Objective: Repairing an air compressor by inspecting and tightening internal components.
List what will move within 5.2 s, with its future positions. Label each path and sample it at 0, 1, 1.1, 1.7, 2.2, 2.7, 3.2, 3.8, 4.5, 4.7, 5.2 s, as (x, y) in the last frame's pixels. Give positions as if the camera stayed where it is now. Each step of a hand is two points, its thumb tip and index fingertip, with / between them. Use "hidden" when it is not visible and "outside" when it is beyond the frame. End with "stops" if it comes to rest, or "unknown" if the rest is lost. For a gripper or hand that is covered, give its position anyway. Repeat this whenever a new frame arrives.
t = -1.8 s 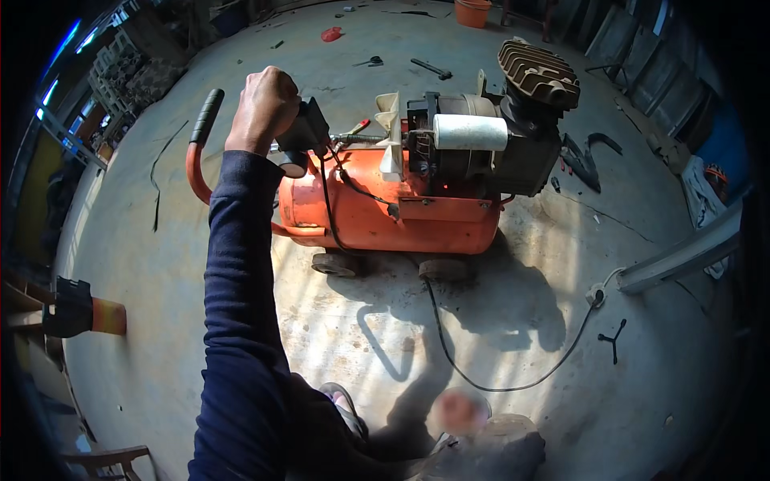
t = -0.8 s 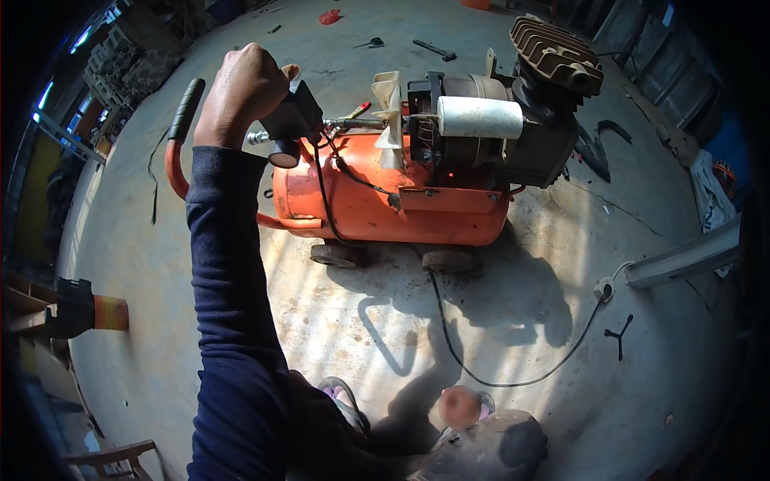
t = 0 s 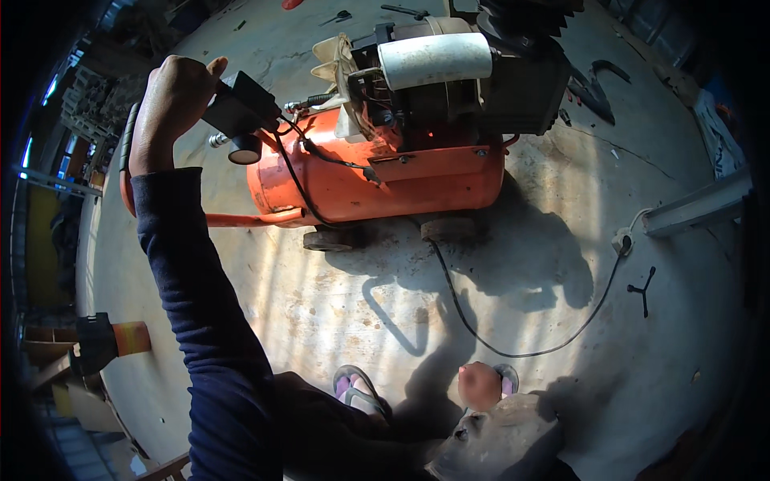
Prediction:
left hand: (229, 61)/(211, 91) (217, 73)/(219, 73) (215, 72)/(215, 73) (226, 77)/(224, 76) (220, 76)/(218, 76) (231, 72)/(218, 84) (230, 69)/(222, 80) (228, 71)/(217, 85) (224, 69)/(213, 81) (224, 71)/(214, 84) (223, 71)/(212, 88)

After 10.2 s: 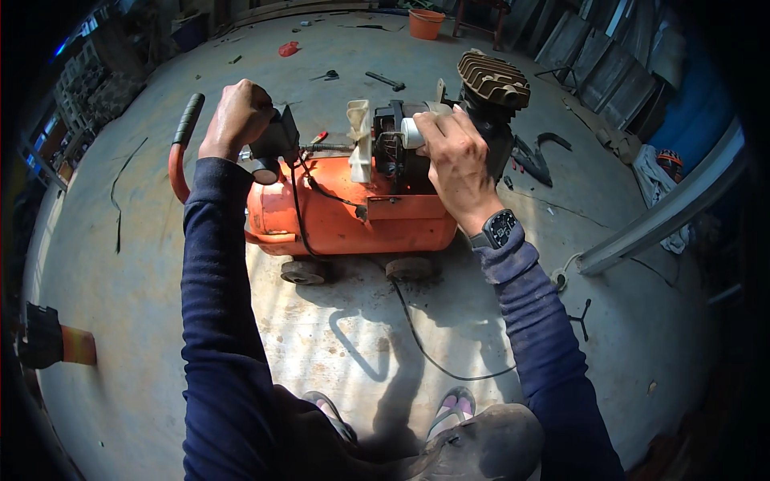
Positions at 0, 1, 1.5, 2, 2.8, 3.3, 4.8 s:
right hand: (433, 139)/(420, 114) (431, 141)/(422, 113) (431, 145)/(416, 118) (440, 144)/(431, 116) (440, 143)/(432, 125) (444, 139)/(434, 122) (432, 131)/(428, 109)

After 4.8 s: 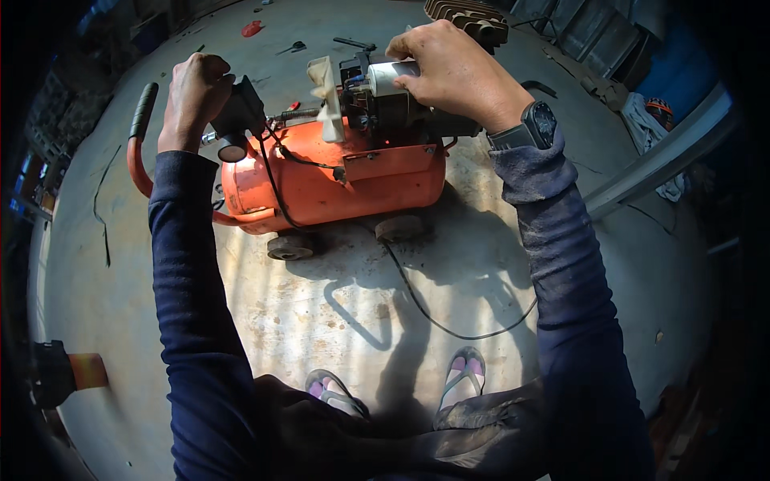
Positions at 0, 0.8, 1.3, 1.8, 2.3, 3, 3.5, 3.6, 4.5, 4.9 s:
left hand: (226, 73)/(224, 71) (224, 74)/(224, 76) (222, 74)/(222, 76) (224, 75)/(224, 77) (224, 81)/(227, 78) (222, 76)/(219, 74) (229, 78)/(223, 79) (230, 81)/(224, 81) (223, 79)/(208, 88) (202, 77)/(184, 92)
right hand: (403, 76)/(396, 54) (406, 87)/(392, 59) (406, 87)/(393, 54) (404, 92)/(396, 64) (409, 87)/(391, 61) (408, 88)/(386, 59) (406, 93)/(385, 66) (401, 95)/(384, 69) (558, 259)/(559, 254) (565, 246)/(565, 245)

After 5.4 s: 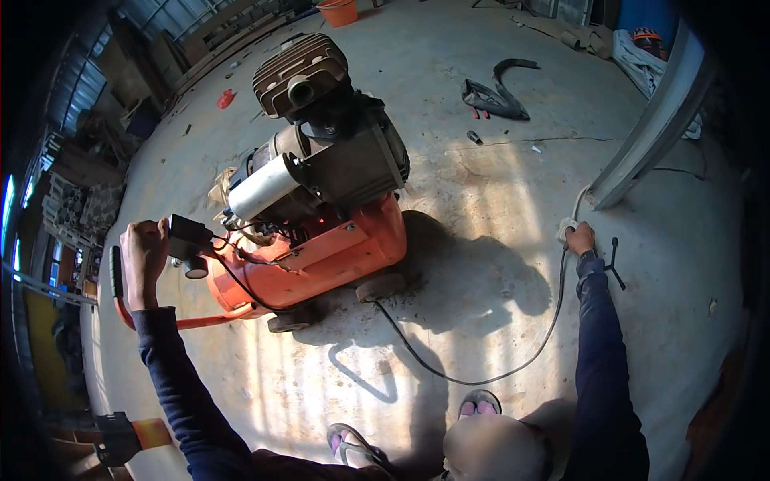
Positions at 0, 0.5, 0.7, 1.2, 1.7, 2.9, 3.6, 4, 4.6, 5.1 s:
black power plug with cord: (570, 234) (580, 239) (574, 236) (577, 235) (572, 232) (564, 272) hidden hidden hidden hidden
left hand: (165, 218)/(157, 236) (169, 219)/(157, 234) (168, 219)/(157, 235) (232, 196)/(207, 195) (561, 251)/(561, 234) (186, 443)/(190, 431) (98, 361)/(103, 353) (108, 229)/(116, 224) (198, 153)/(208, 152) (236, 206)/(240, 210)
right hand: (568, 226)/(576, 228) (572, 233)/(574, 238) (576, 230)/(581, 229) (578, 225)/(586, 226) (571, 228)/(576, 235) (537, 452)/(544, 463) (234, 472)/outside (170, 385)/(171, 390) (212, 300)/(213, 307) (227, 303)/(222, 307)

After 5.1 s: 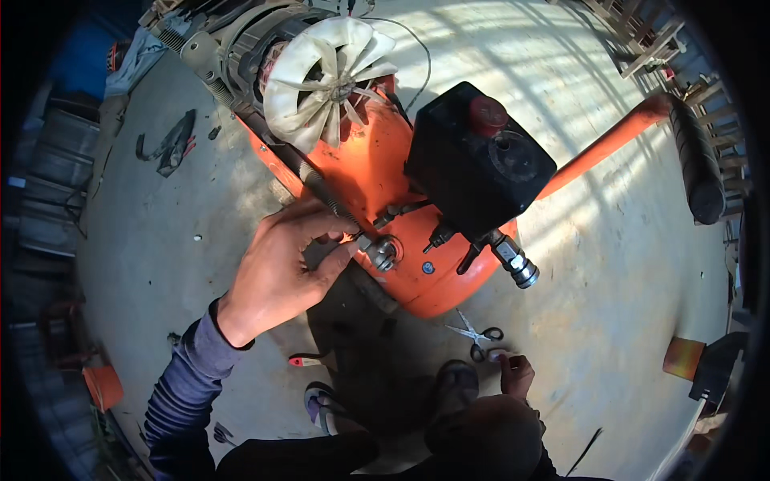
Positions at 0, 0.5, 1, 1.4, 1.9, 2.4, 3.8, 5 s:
small white tape roll: (497, 355) (508, 359) (551, 344) (550, 342) (543, 354) (543, 354) hidden hidden
short black hose with brass fitting: (399, 210) (399, 210) (403, 210) (409, 206) (418, 202) (427, 200) (425, 202) (424, 206)
left hand: (345, 247)/(349, 228) (368, 246)/(372, 235) (369, 235)/(380, 229) (375, 219)/(380, 210) (390, 214)/(391, 211) (397, 215)/(399, 208) (389, 230)/(392, 211) (282, 107)/(275, 72)
right hand: (501, 356)/(510, 362) (493, 354)/(501, 357) (542, 337)/(548, 342) (542, 331)/(552, 335) (500, 359)/(515, 352) (428, 283)/(425, 274) (402, 211)/(401, 240) (387, 220)/(391, 240)

